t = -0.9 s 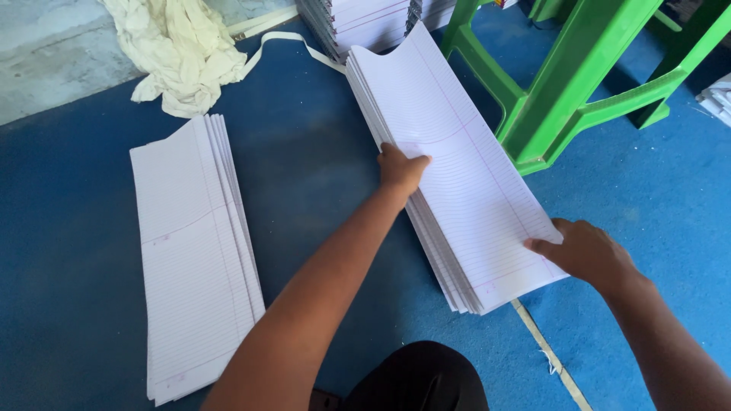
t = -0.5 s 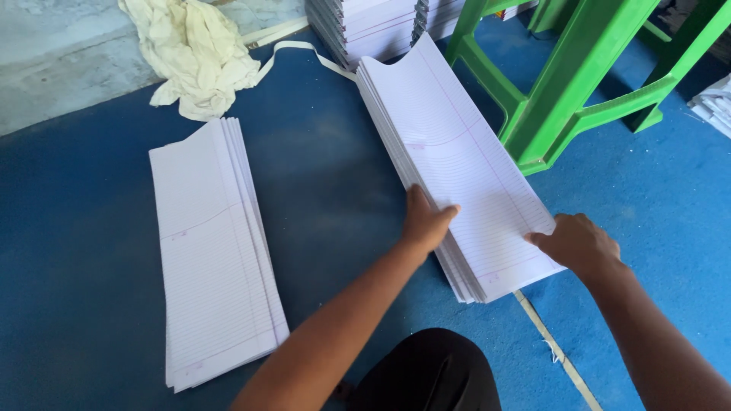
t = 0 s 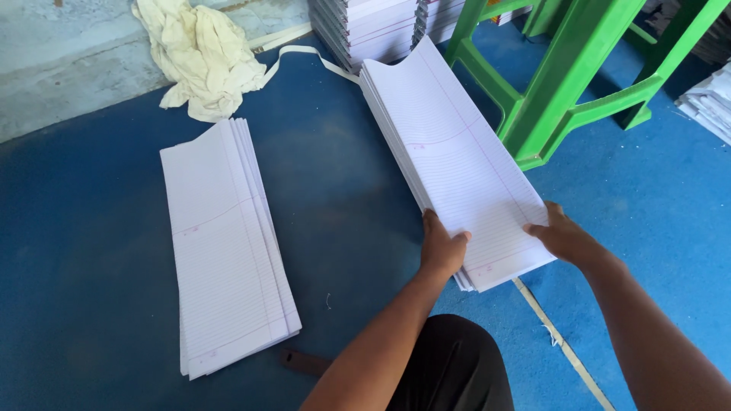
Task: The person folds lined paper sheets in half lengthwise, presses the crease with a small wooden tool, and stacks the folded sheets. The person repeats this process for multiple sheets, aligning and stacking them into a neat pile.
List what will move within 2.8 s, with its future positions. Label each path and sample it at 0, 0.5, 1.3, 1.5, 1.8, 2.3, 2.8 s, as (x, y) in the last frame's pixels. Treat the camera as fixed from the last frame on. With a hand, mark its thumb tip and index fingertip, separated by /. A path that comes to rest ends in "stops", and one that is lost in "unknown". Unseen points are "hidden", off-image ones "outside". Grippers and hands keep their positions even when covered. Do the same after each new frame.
right hand: (526, 226)/(544, 204) (523, 227)/(538, 205) (524, 228)/(537, 204) (522, 229)/(536, 205) (521, 231)/(537, 207) (520, 233)/(536, 207) (512, 224)/(533, 194)

